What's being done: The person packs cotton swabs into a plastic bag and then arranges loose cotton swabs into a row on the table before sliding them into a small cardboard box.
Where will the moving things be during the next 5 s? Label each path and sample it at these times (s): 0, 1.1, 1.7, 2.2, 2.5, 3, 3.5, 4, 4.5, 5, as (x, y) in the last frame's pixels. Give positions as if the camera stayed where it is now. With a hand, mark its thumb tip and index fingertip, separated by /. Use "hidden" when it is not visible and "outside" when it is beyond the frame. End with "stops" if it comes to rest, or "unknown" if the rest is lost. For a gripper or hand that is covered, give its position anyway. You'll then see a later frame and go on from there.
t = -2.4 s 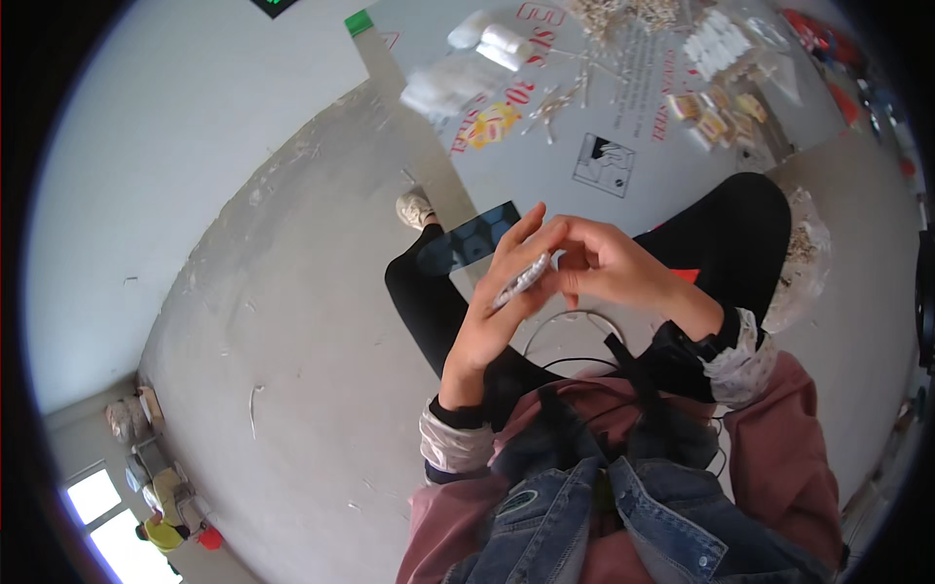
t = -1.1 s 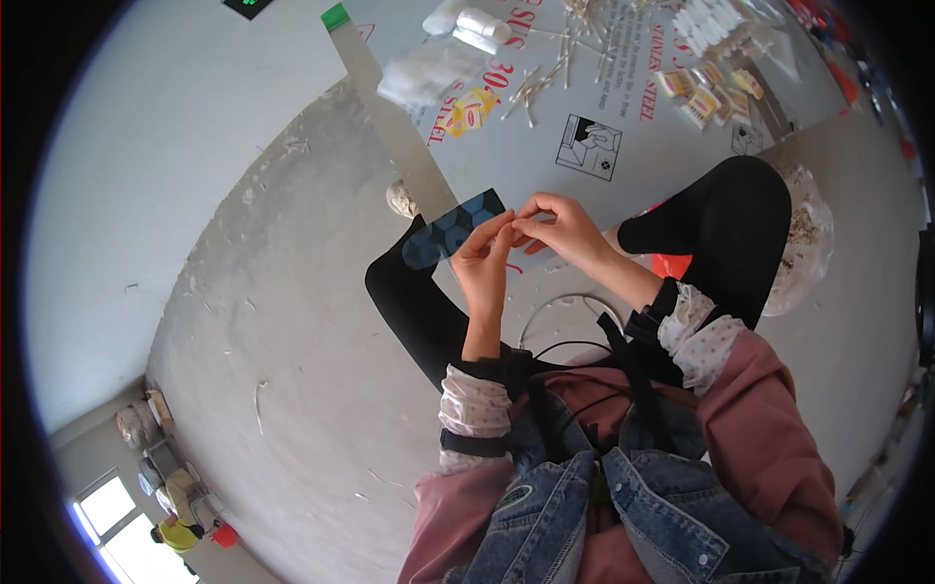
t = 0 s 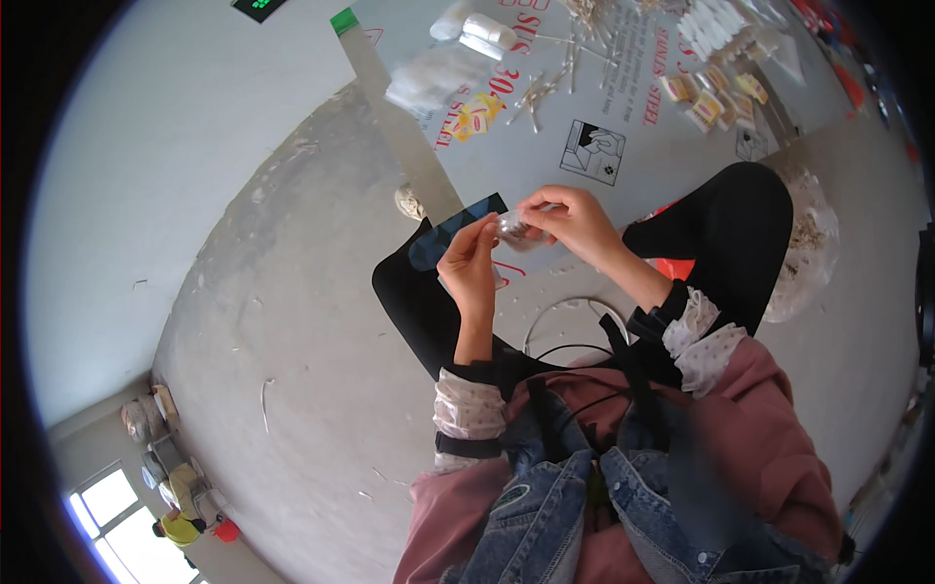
clear swab packet with yellow label: (517, 229) (547, 293) (563, 285) (514, 226) (528, 242) (524, 253) (792, 51) (858, 125) (845, 107) (685, 54)
large clear bag of swab packets: (714, 28) (714, 28) (714, 28) (714, 28) (714, 28) (714, 28) (714, 28) (726, 31) outside (572, 112)
left hand: (491, 225)/(488, 212) (517, 251)/(516, 252) (515, 275)/(509, 270) (490, 249)/(491, 253) (428, 249)/(447, 219) (498, 219)/(495, 214) (671, 84)/(659, 63) outside unknown
right hand: (525, 217)/(522, 212) (551, 238)/(557, 246) (565, 245)/(576, 245) (530, 275)/(539, 167) (521, 265)/(494, 217) (514, 266)/(513, 260) (795, 48)/(784, 51) (867, 139)/(859, 124) (857, 120)/(845, 99) (691, 47)/(671, 44)

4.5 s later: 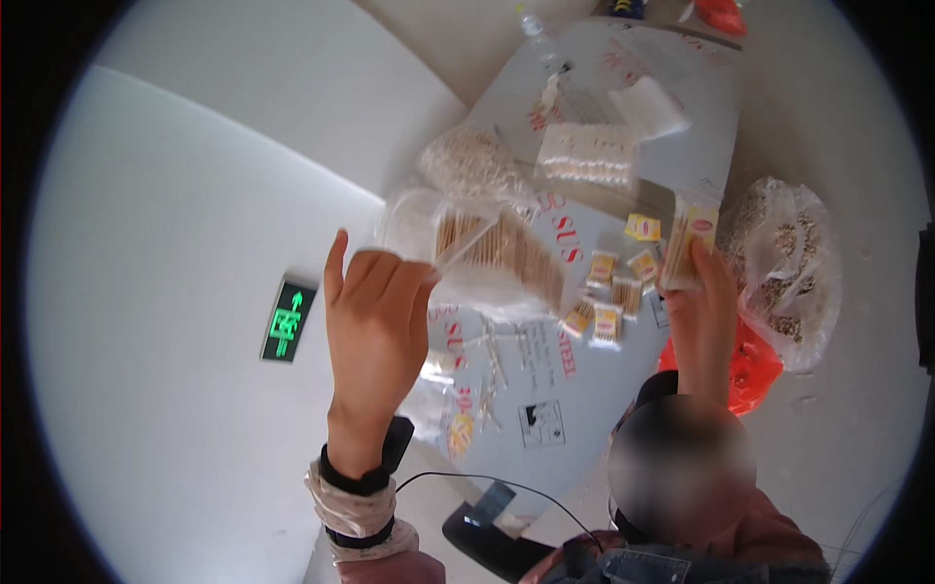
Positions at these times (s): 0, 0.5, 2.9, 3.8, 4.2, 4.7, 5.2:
clear swab packet with yellow label: (688, 244) (509, 391) (518, 472) hidden hidden hidden hidden
large clear bag of swab packets: (489, 257) (482, 453) (526, 450) (520, 462) stops
small swab packet with yellow label: (606, 324) (606, 324) (606, 324) (587, 339) (488, 486) (494, 487) (499, 488)
left hand: (424, 281)/(425, 279) (509, 465)/(506, 465) (500, 497)/(485, 482) (492, 503)/(477, 494) (488, 492)/(475, 483) (491, 490)/(475, 481) (486, 497)/(468, 483)
right hand: (709, 244)/(686, 223) (503, 394)/(502, 379) (521, 474)/(518, 461) (600, 348)/(590, 339) (507, 491)/(496, 473) (503, 483)/(499, 475) (509, 479)/(503, 467)

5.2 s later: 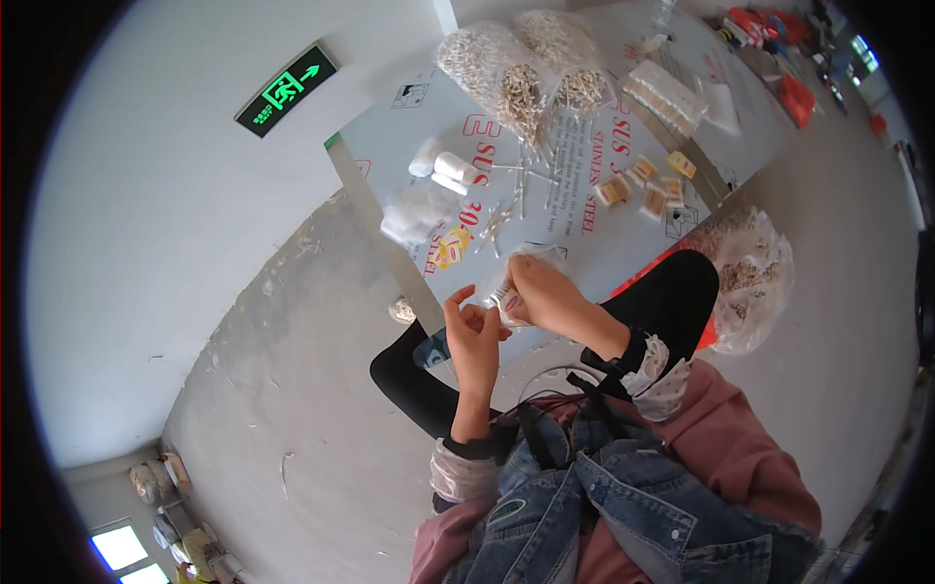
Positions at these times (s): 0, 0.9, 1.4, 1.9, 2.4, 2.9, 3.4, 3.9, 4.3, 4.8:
small swab packet with yellow label: (654, 203) (654, 203) (654, 203) (654, 203) (654, 203) (654, 203) (654, 203) (654, 203) (658, 204) (560, 282)
left hand: (495, 309)/(475, 290) (486, 311)/(464, 292) (505, 298)/(485, 271) (510, 257)/(506, 255) (508, 261)/(507, 253) (514, 262)/(512, 255) (512, 270)/(508, 263) (495, 289)/(491, 276) (521, 329)/(485, 302) (518, 336)/(489, 331)
right hand: (516, 301)/(519, 283) (500, 313)/(503, 303) (612, 197)/(606, 187) (549, 284)/(548, 266) (528, 282)/(528, 266) (549, 265)/(548, 258) (529, 276)/(530, 264) (526, 283)/(524, 274) (644, 199)/(668, 186) (573, 285)/(572, 262)

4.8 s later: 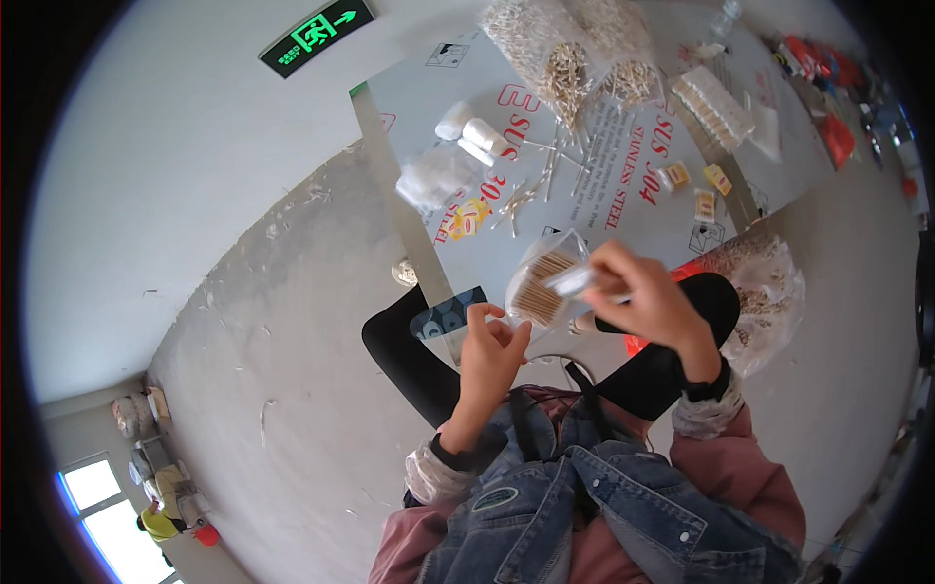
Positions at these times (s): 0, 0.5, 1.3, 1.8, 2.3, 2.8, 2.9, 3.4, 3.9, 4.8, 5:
large clear bag of swab packets: (545, 283) (541, 288) (542, 291) (548, 288) (550, 292) (553, 290) (552, 285) (556, 294) (539, 287) (580, 288) (594, 286)
small swab packet with yellow label: (581, 280) (537, 292) hidden hidden hidden hidden hidden hidden hidden hidden hidden
small swab packet with yellow label: (704, 206) (704, 206) (704, 206) (707, 204) (653, 202) (541, 261) (549, 261) hidden hidden hidden hidden
left hand: (525, 326)/(495, 315) (535, 316)/(514, 315) (522, 316)/(492, 312) (519, 307)/(501, 300) (531, 283)/(515, 272) (534, 285)/(515, 268) (536, 285)/(519, 267) (534, 264)/(533, 257) (555, 296)/(551, 283) (540, 307)/(532, 287) (547, 305)/(542, 280)
right hand: (594, 284)/(597, 260) (549, 309)/(539, 282) (542, 320)/(539, 313) (694, 193)/(711, 187) (657, 216)/(657, 208) (552, 264)/(550, 248) (565, 258)/(555, 242) (564, 273)/(558, 263) (561, 272)/(560, 266) (649, 264)/(654, 275) (672, 262)/(680, 279)

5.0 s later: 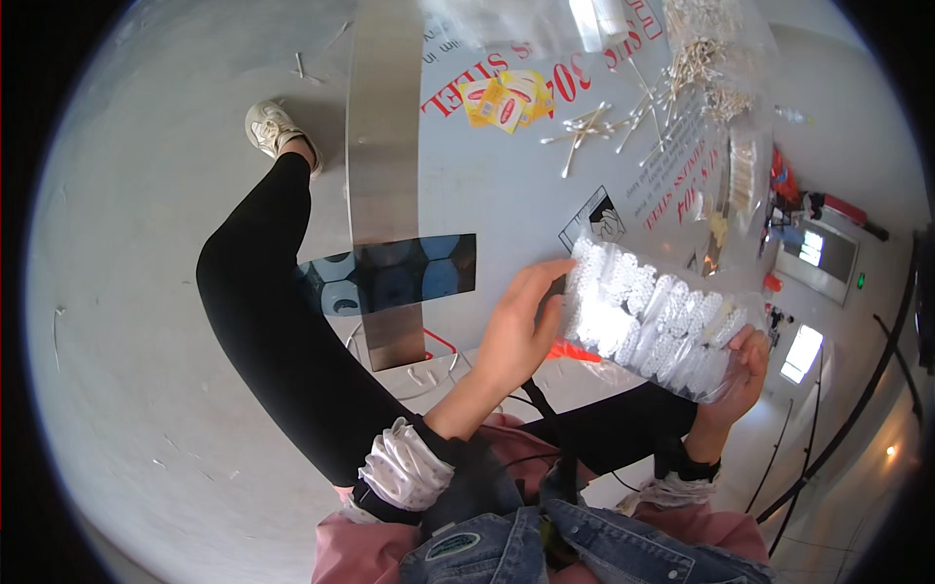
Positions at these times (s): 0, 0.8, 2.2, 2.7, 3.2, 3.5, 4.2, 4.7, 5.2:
left hand: (555, 300)/(566, 262) (552, 315)/(596, 276) (562, 323)/(591, 278) (562, 332)/(606, 293) (571, 334)/(613, 296) (576, 336)/(621, 299) (597, 332)/(643, 293) (607, 351)/(655, 317) (617, 351)/(667, 316)
right hand: (756, 349)/(743, 360) (753, 357)/(736, 370) (752, 358)/(740, 367) (755, 356)/(739, 369) (756, 359)/(740, 372) (757, 361)/(739, 373) (752, 364)/(732, 376) stops

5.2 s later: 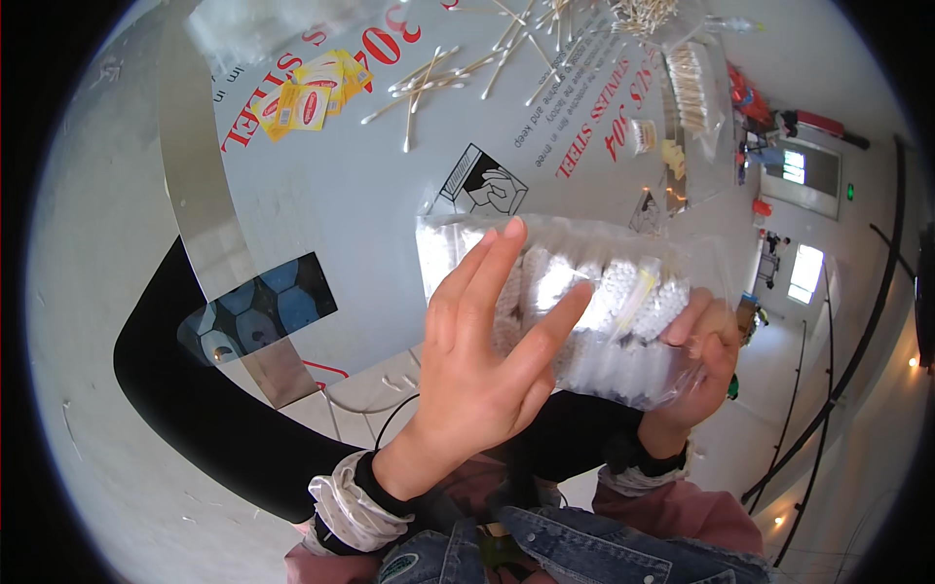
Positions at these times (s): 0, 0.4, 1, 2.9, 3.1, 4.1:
large clear bag of swab packets: (570, 304) (563, 305) (570, 307) (532, 410) (536, 412) (539, 361)
small swab packet with yellow label: (643, 136) (643, 136) (643, 136) hidden (567, 408) (548, 338)
left hand: (522, 347)/(575, 292) (525, 344)/(583, 294) (546, 351)/(613, 305) (477, 400)/(467, 392) (470, 395)/(464, 384) (489, 392)/(471, 384)
right hand: (716, 340)/(692, 354) (714, 344)/(682, 355) (705, 347)/(678, 358) (555, 380)/(544, 375) (556, 369)/(543, 354) (520, 357)/(518, 357)

